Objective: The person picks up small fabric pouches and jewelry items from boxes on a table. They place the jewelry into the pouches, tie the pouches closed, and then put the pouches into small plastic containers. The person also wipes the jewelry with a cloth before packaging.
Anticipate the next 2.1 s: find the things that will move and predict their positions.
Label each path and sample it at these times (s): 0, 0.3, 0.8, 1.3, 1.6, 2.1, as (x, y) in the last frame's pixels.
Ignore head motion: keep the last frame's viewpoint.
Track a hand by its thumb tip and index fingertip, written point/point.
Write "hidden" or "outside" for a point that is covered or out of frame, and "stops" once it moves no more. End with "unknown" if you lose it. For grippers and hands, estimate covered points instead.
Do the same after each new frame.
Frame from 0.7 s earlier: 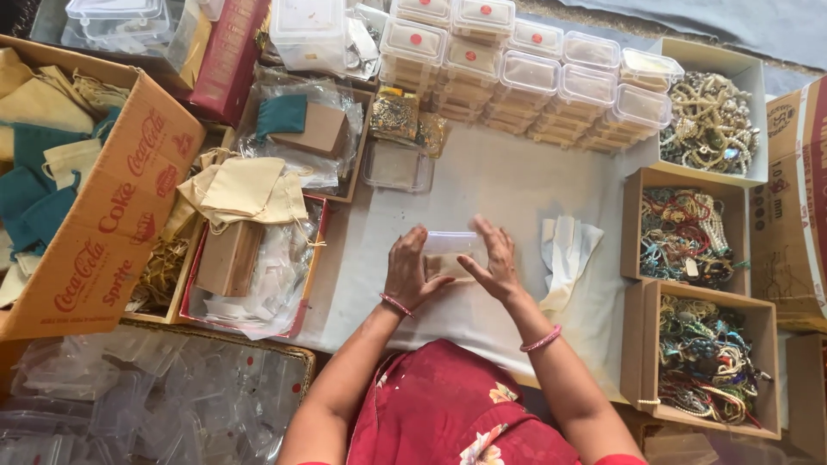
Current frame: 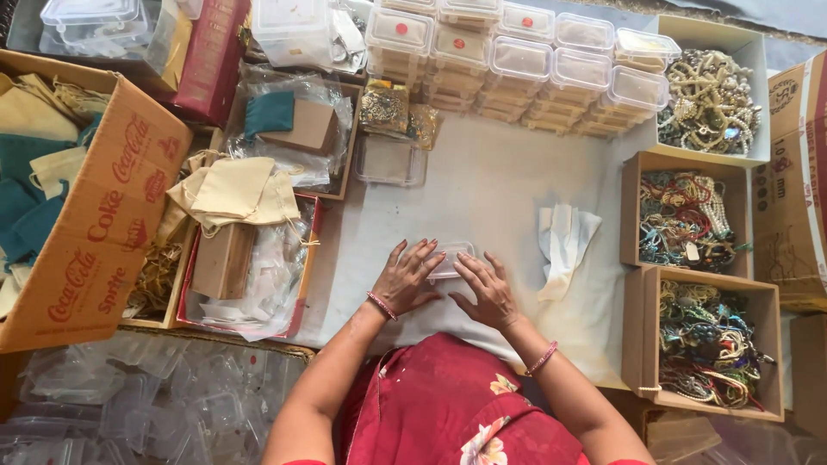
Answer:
small clear plastic container with lid: (448, 261) (448, 259) (449, 258) (452, 257) (447, 261) (479, 196)
left hand: (439, 297)/(441, 252) (433, 302)/(442, 258) (436, 302)/(443, 257) (441, 294)/(447, 253) (436, 288)/(439, 247) (443, 273)/(429, 226)
right hand: (451, 291)/(457, 262) (453, 290)/(453, 266) (448, 294)/(458, 253) (451, 284)/(470, 243) (444, 285)/(455, 238) (480, 222)/(485, 186)

